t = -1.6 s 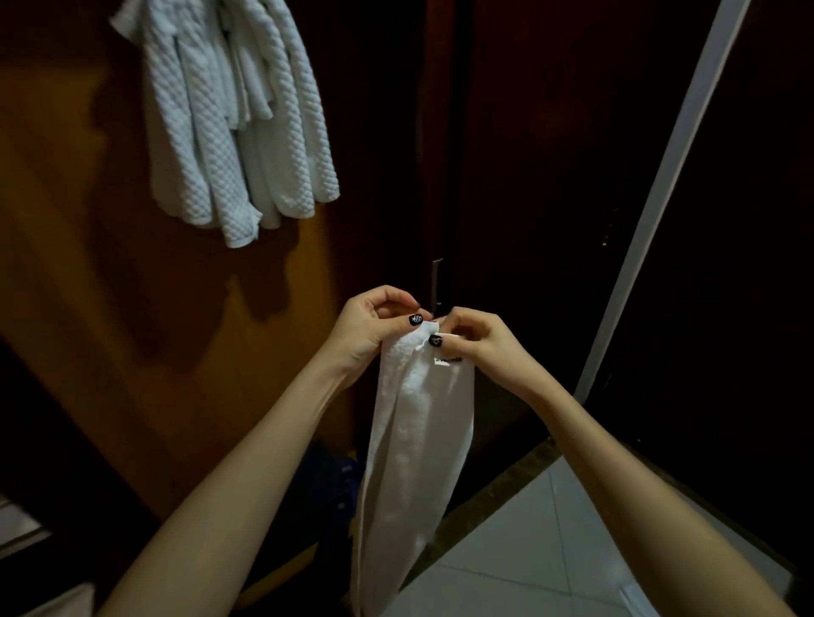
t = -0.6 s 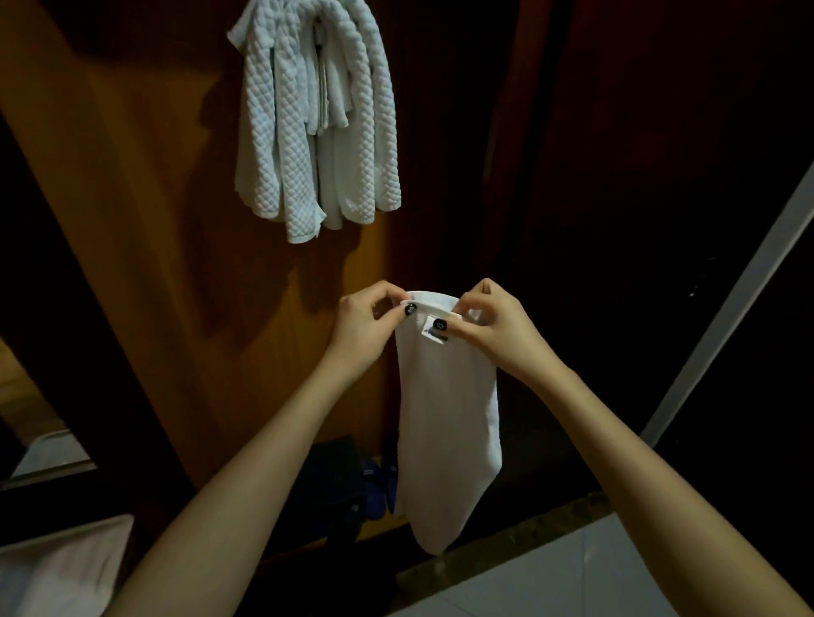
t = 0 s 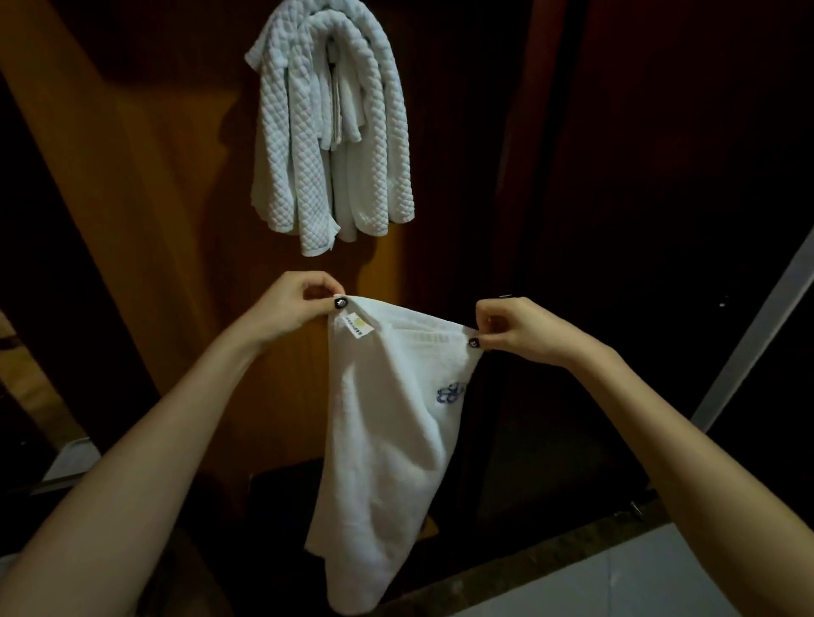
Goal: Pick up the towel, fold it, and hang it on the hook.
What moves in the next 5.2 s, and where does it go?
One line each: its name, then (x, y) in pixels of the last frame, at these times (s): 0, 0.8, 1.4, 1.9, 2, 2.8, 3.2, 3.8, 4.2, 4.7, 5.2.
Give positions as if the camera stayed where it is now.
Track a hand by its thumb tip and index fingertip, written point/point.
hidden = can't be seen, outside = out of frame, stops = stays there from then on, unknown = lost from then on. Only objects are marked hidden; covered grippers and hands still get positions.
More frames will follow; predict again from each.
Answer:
white towel with purple flower embroidery: (388, 439) (357, 438) (386, 404) (404, 424) (408, 428) (382, 417) (386, 411) (412, 384) (427, 378) (444, 359) (447, 344)
left hand: (345, 303)/(345, 303) (271, 310)/(270, 307) (315, 303)/(335, 306) (370, 323)/(369, 314) (382, 317)/(381, 302) (383, 283)/(389, 275) (383, 277)/(387, 262) (391, 261)/(404, 254) (376, 238)/(389, 215) (428, 242)/(429, 213) (438, 238)/(444, 192)
right hand: (469, 338)/(483, 339) (414, 301)/(438, 312) (456, 282)/(453, 283) (445, 322)/(432, 321) (428, 334)/(423, 325) (389, 283)/(401, 290) (381, 273)/(398, 277) (449, 282)/(466, 278) (448, 238)/(442, 211) (472, 207)/(447, 198) (493, 193)/(468, 183)

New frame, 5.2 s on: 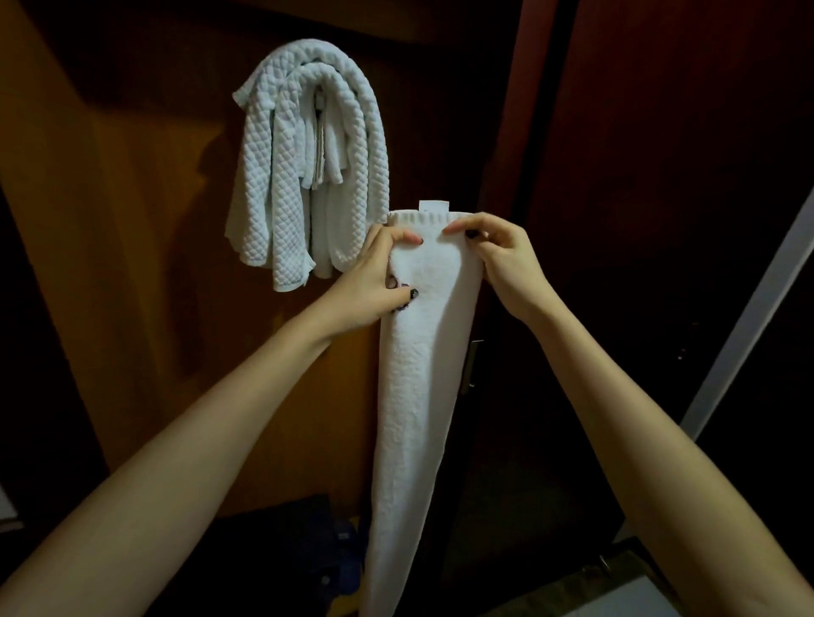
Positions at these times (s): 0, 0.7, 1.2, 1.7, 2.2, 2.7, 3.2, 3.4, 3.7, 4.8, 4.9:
white towel with purple flower embroidery: (417, 394) (419, 365) (423, 378) (415, 394) (444, 374) (449, 379) (436, 383) (436, 363) (430, 363) (455, 358) (458, 357)
left hand: (412, 286)/(420, 241) (431, 246)/(439, 202) (412, 214)/(385, 186) (393, 323)/(393, 307) (408, 340)/(417, 355) (424, 365)/(414, 349) (393, 371)/(410, 369) (413, 358)/(416, 365) (416, 337)/(410, 334) (411, 349)/(423, 338) (410, 342)/(422, 334)
right hand: (467, 245)/(444, 235) (453, 307)/(445, 293) (443, 299)/(436, 280) (446, 301)/(440, 271) (471, 278)/(464, 245) (485, 279)/(486, 257) (471, 280)/(471, 255) (471, 273)/(472, 248) (470, 274)/(485, 246) (488, 267)/(483, 253) (488, 265)/(483, 252)

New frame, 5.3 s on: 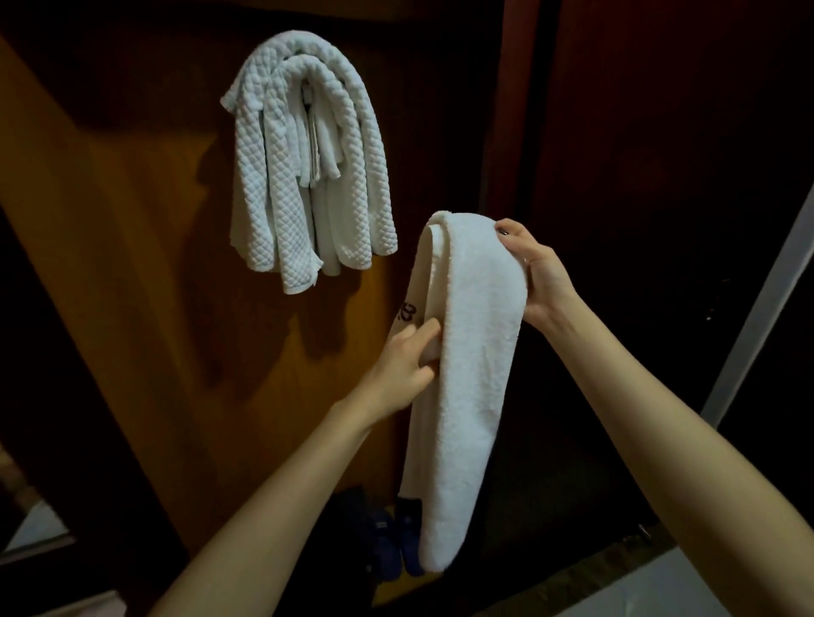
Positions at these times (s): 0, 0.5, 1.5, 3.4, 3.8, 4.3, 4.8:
white towel with purple flower embroidery: (477, 324) (474, 311) (411, 255) (298, 16) (299, 16) (304, 22) (307, 23)
left hand: (426, 364)/(438, 345) (466, 390)/(448, 374) (334, 321)/(331, 285) (222, 92)/(222, 82) (239, 131)/(244, 107) (217, 165)/(223, 139) (247, 194)/(252, 183)
right hand: (493, 237)/(488, 228) (502, 227)/(503, 201) (504, 190)/(516, 148) (378, 102)/(377, 108) (394, 127)/(378, 116) (398, 173)/(390, 130) (409, 178)/(388, 147)

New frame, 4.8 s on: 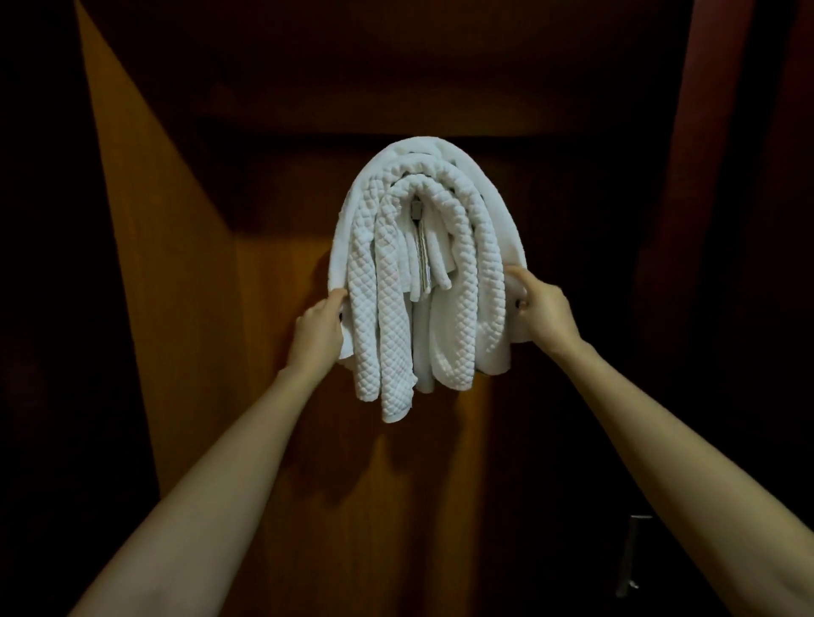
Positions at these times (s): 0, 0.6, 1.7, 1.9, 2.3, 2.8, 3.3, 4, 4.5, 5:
white towel with purple flower embroidery: (422, 146) (421, 148) (320, 335) stops
left hand: (337, 307)/(346, 295) (404, 333)/(380, 276) outside outside unknown
right hand: (524, 303)/(501, 265) (467, 318)/(468, 293) outside unknown

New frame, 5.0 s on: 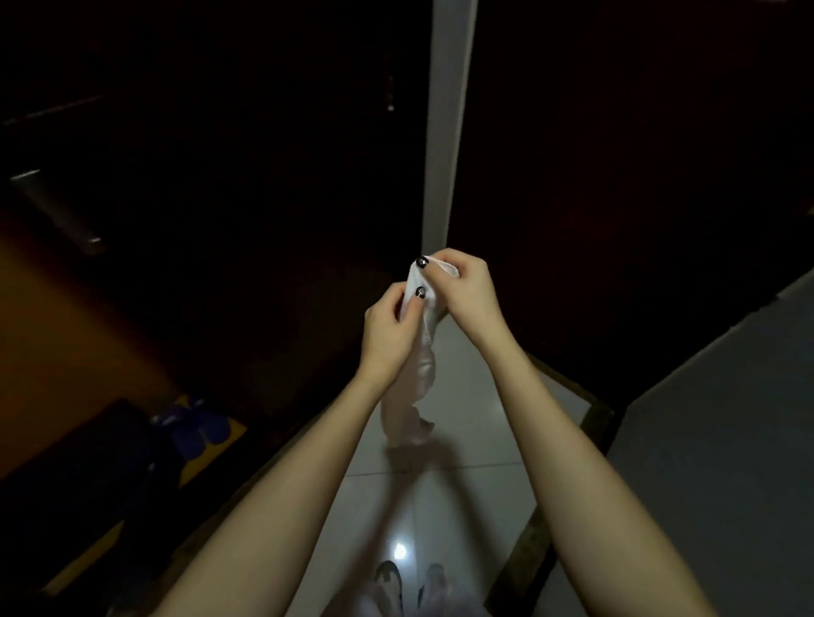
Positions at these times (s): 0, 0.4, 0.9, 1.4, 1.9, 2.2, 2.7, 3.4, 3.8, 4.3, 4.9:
plain white towel: (413, 363) (161, 481) outside hidden hidden hidden hidden hidden hidden hidden hidden
left hand: (420, 295)/(425, 300) (236, 315)/(239, 298) outside outside outside outside outside outside outside outside outside
right hand: (424, 264)/(417, 275) (242, 271)/(231, 283) outside outside outside outside outside outside outside outside outside

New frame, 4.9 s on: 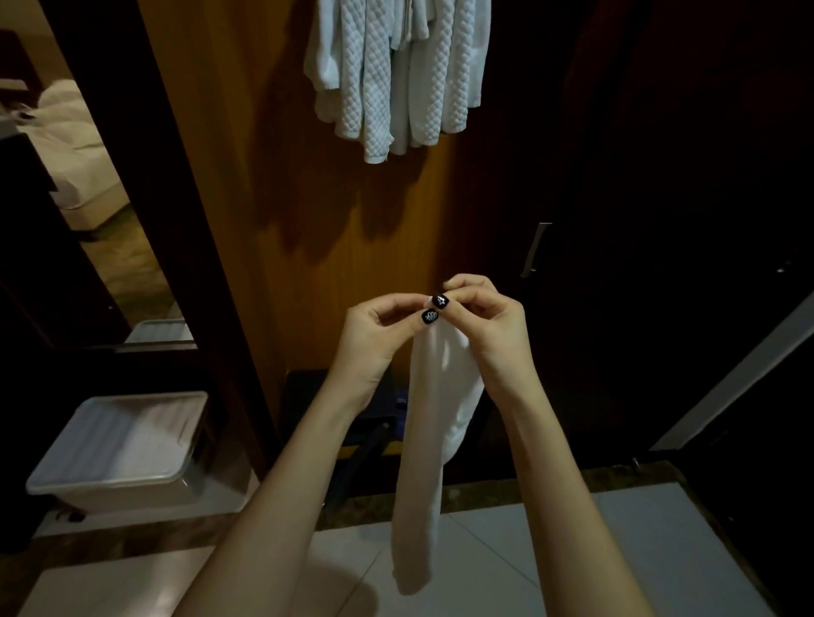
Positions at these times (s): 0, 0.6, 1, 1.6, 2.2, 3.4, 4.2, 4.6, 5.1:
plain white towel: (430, 433) (404, 377) (375, 356) (371, 365) (406, 351) (390, 366) (373, 349) (372, 334) (385, 315)
left hand: (437, 311)/(436, 299) (390, 253)/(382, 246) (371, 227)/(364, 220) (348, 218)/(344, 209) (347, 228)/(339, 224) (400, 211)/(402, 203) (344, 216)/(358, 202) (329, 185)/(349, 171) (393, 164)/(393, 125)
right hand: (436, 303)/(433, 303) (470, 340)/(477, 351) (421, 319)/(416, 302) (408, 333)/(418, 348) (473, 231)/(494, 232) (401, 220)/(408, 217) (390, 202)/(421, 209) (381, 163)/(383, 140) (428, 183)/(409, 157)

